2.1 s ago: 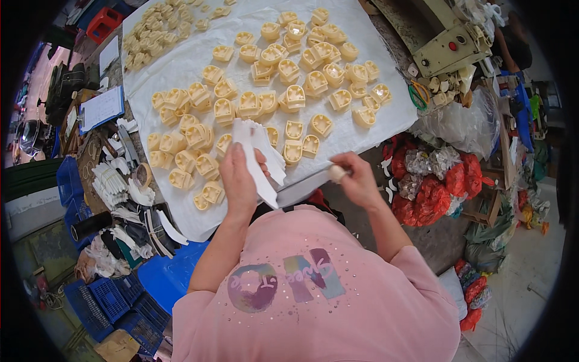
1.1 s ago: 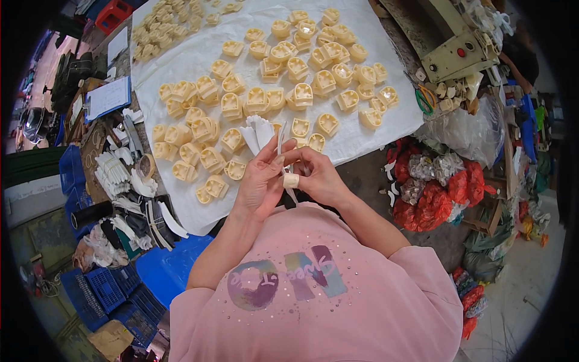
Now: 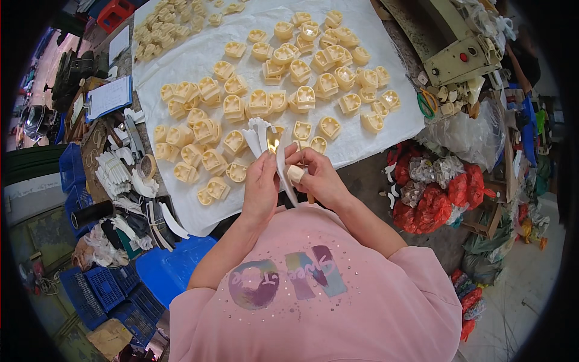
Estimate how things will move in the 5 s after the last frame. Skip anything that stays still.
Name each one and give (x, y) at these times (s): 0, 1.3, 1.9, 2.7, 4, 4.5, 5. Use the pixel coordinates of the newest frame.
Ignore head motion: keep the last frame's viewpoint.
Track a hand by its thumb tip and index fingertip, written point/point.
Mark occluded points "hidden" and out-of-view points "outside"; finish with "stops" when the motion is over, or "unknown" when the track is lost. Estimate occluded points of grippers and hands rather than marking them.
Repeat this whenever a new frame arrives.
stack of white strips: (263, 147) (271, 150) (274, 149) (261, 154) (266, 153) (265, 152) (277, 159)
curved white strip with gold face: (173, 223) (173, 223) (173, 223) (177, 194) (242, 159) (223, 153) (281, 163)
left hand: (278, 154)/(285, 141) (258, 160)/(264, 147) (199, 193)/(190, 184) (187, 199)/(188, 196) (252, 164)/(260, 151) (221, 145)/(233, 136) (282, 173)/(293, 167)
right hand: (286, 175)/(287, 166) (278, 139)/(281, 133) (287, 144)/(281, 133) (287, 156)/(263, 142) (290, 164)/(286, 143) (345, 165)/(344, 157) (377, 167)/(379, 159)

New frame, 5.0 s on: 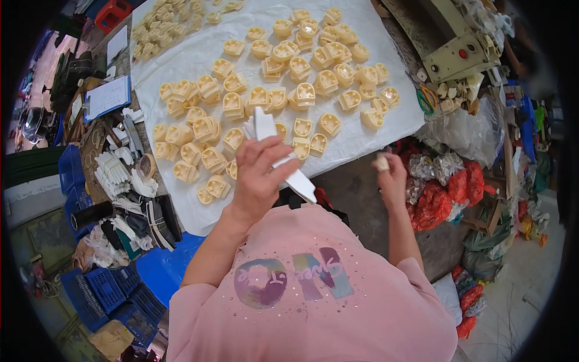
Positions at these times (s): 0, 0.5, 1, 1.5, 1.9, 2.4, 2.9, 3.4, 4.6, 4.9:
stack of white strips: (279, 156) (266, 149) (266, 148) (263, 146) (263, 146) (263, 142) (276, 159) (274, 151) (267, 142) (265, 144)
curved white strip with gold face: (282, 160) (276, 175) (270, 160) (278, 179) (281, 180) (283, 181) (269, 161) (269, 153) (296, 145) (294, 147)
left hand: (283, 170)/(295, 164) (255, 149)/(274, 151) (254, 148)/(270, 136) (269, 154)/(280, 150) (277, 155)/(286, 155) (272, 146)/(290, 148) (255, 135)/(273, 131) (257, 135)/(274, 135) (278, 150)/(285, 159) (276, 153)/(282, 158)
right hand: (378, 163)/(380, 156) (298, 188)/(292, 168) (296, 176)/(292, 156) (299, 164)/(283, 151) (296, 165)/(286, 149) (302, 163)/(282, 149) (325, 158)/(328, 134) (378, 189)/(380, 181) (297, 152)/(301, 146) (297, 153)/(297, 145)

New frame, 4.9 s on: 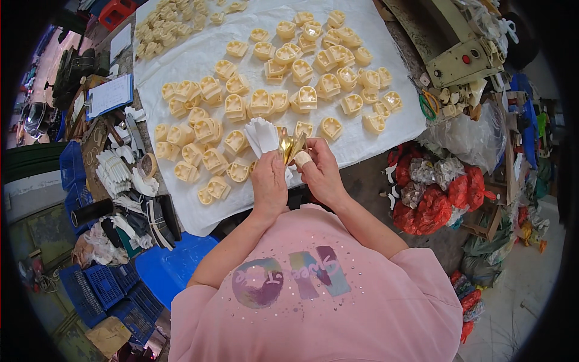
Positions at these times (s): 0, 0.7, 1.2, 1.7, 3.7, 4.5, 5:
stack of white strips: (266, 147) (272, 152) (266, 146) (269, 152) (274, 138) (419, 78) (405, 20)
curved white strip with gold face: (295, 150) (319, 161) (294, 157) (277, 161) hidden hidden hidden
left hand: (277, 156)/(283, 161) (240, 134)/(253, 134) (272, 166)/(279, 156) (277, 152)/(263, 141) (272, 132)/(273, 115) (406, 65)/(395, 55) (405, 14)/(394, 13)
right hand: (298, 156)/(298, 148) (328, 135)/(340, 113) (292, 134)/(296, 118) (277, 141)/(273, 127) (283, 139)/(288, 130) (432, 91)/(418, 76) (427, 138)/(420, 131)

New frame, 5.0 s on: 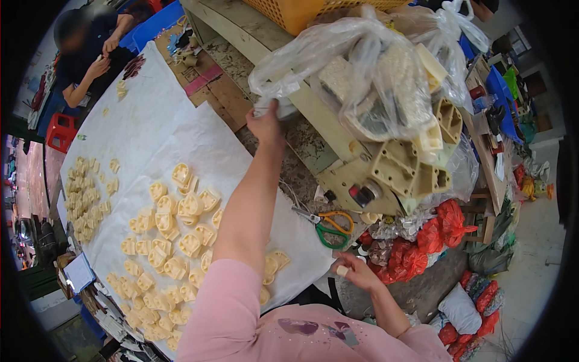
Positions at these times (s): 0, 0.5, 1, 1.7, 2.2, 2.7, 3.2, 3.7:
stack of white strips: (274, 107) (280, 107) (287, 109) stops
left hand: (269, 98)/(258, 101) (285, 107)/(265, 107) (281, 138)/(279, 136) (354, 188)/(343, 189) (283, 231)/(285, 221) (214, 322)/(214, 317) (208, 334)/(205, 329) (186, 350)/(184, 347)
right hand: (337, 272)/(335, 255) (347, 263)/(347, 250) (349, 263)/(350, 252) (351, 277)/(352, 268) (338, 240)/(334, 224) (334, 215)/(326, 197) (299, 239)/(293, 219) (187, 336)/(178, 326)

